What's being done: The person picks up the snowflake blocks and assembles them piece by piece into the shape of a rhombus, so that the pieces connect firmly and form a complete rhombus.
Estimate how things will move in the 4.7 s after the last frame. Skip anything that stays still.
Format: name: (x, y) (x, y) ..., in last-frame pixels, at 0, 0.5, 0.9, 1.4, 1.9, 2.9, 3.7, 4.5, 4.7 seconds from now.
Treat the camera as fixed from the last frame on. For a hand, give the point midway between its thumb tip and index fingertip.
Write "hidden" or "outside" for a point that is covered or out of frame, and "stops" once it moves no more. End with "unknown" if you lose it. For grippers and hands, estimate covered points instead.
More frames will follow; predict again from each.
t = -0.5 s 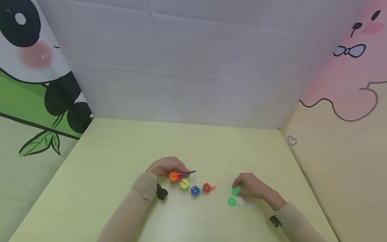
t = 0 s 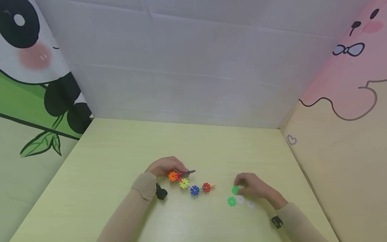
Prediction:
green snowflake block: (236, 190) (233, 180) (216, 172) (204, 173) (201, 174) stops
right hand: (231, 189) (227, 178) (211, 170) (201, 170) (197, 171) stops

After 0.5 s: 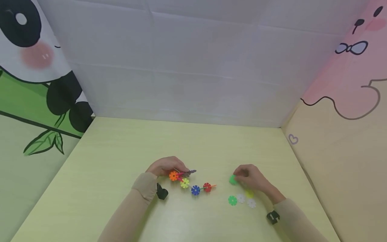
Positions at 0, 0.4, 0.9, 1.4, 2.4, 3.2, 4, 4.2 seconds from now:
green snowflake block: (233, 179) (217, 171) (205, 172) (202, 173) stops
right hand: (228, 177) (212, 169) (201, 169) (198, 170) stops

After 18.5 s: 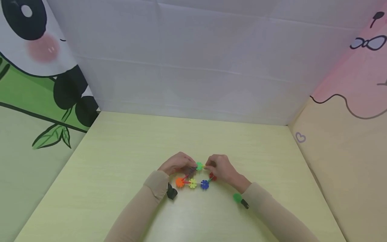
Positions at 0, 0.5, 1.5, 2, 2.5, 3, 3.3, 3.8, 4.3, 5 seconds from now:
multicolored snowflake block chain: (193, 183) (197, 185) stops
white snowflake block: hidden hidden hidden (256, 203) (256, 203) (257, 202) (258, 200) (251, 178) (221, 160) (207, 160)
right hand: (200, 167) (199, 165) (207, 161) (230, 166) (248, 195) (251, 201) (253, 199) (246, 176) (217, 157) (203, 157)

